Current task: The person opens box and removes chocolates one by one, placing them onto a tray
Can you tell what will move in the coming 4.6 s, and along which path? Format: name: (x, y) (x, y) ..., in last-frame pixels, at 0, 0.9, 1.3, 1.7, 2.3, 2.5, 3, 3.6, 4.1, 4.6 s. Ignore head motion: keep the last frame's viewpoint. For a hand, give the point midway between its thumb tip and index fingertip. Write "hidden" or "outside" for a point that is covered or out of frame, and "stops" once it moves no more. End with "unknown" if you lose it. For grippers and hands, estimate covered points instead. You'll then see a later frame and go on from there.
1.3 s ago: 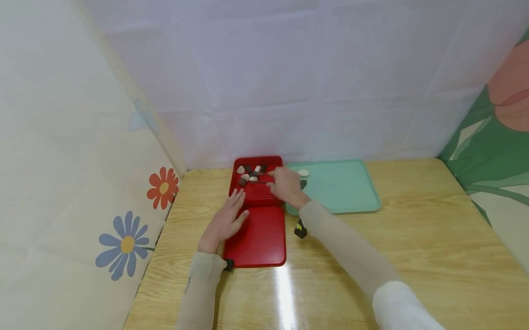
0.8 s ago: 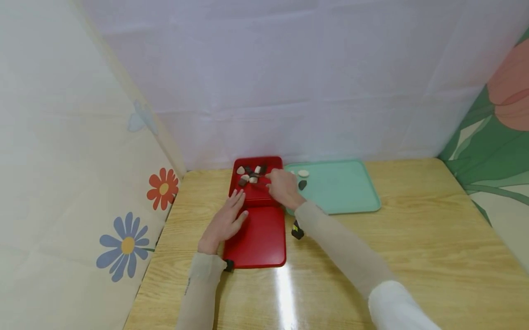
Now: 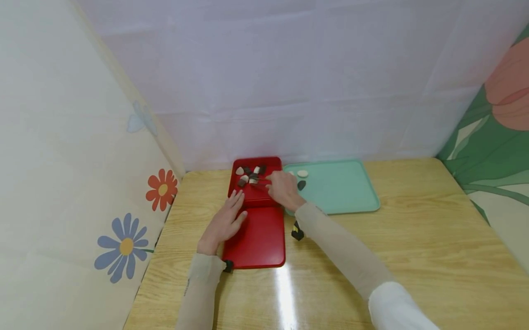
metal tongs: (261, 182) (267, 179) (270, 178) (277, 177) (283, 179) (286, 181) (292, 185) (299, 190) (304, 195) (307, 200)
white chocolate piece: (252, 181) (255, 176) (257, 176) (261, 174) (265, 175) (267, 177) (274, 180) (281, 186) (288, 190) (291, 196)
right hand: (257, 181) (262, 181) (266, 181) (271, 180) (278, 181) (280, 183) (288, 188) (295, 194) (300, 198) (301, 204)

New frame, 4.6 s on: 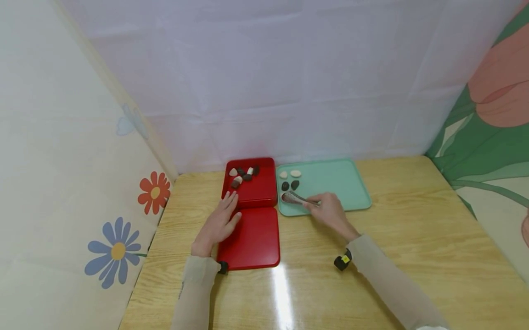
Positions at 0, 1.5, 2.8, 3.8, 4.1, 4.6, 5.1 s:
metal tongs: (300, 200) (304, 195) (275, 179) (255, 177) (253, 178) (248, 181) (248, 185)
right hand: (294, 203) (299, 198) (270, 182) (252, 182) (247, 183) (243, 184) (243, 189)

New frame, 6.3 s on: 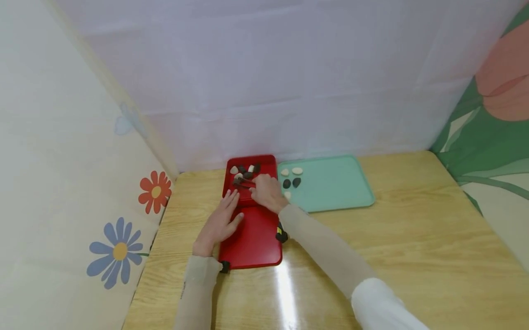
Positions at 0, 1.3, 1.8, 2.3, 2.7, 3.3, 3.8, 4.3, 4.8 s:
metal tongs: (246, 184) (256, 181) (259, 179) (264, 178) (267, 180) (280, 180) (286, 181) (296, 184) (303, 187)
brown square chocolate: (237, 182) (244, 179) (245, 176) (249, 175) (253, 176) (264, 176) (270, 177) (280, 180) (287, 183)
right hand: (243, 188) (251, 186) (255, 184) (260, 185) (266, 186) (277, 186) (283, 187) (293, 191) (300, 194)

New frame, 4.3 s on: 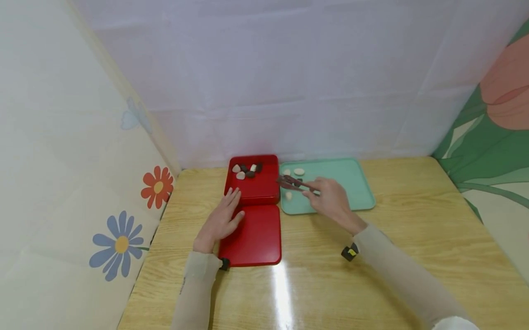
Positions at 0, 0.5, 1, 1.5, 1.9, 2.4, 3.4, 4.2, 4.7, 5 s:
metal tongs: (298, 184) (304, 187) (309, 193) (312, 196) (313, 196) (313, 197) (312, 192) (297, 181) (285, 176) (280, 172)
brown square chocolate: (282, 180) (289, 183) (294, 188) (298, 191) stops
right hand: (294, 191) (301, 194) (307, 199) (310, 201) (312, 202) (311, 203) (310, 196) (293, 185) (281, 181) (277, 176)

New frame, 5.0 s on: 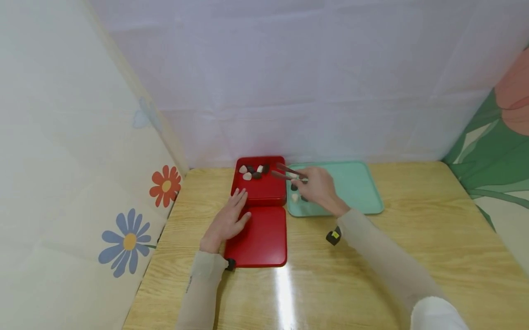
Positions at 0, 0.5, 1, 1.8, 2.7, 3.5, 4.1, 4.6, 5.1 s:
metal tongs: (288, 173) (279, 169) (274, 170) (270, 173) (267, 175) (262, 178) (264, 177) (267, 176) (269, 175)
right hand: (284, 178) (274, 173) (270, 175) (268, 177) (262, 177) (260, 185) (262, 183) stops

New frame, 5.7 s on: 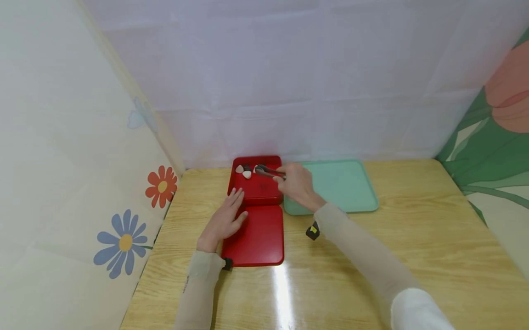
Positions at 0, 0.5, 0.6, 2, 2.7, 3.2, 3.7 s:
metal tongs: (270, 172) (284, 167) (286, 166) (314, 168) (321, 169) (324, 171) (325, 174)
dark chocolate piece: (260, 169) (272, 164) (274, 164) (304, 165) (311, 166) (313, 168) (315, 171)
right hand: (265, 176) (278, 171) (280, 170) (308, 171) (315, 172) (316, 174) (318, 176)

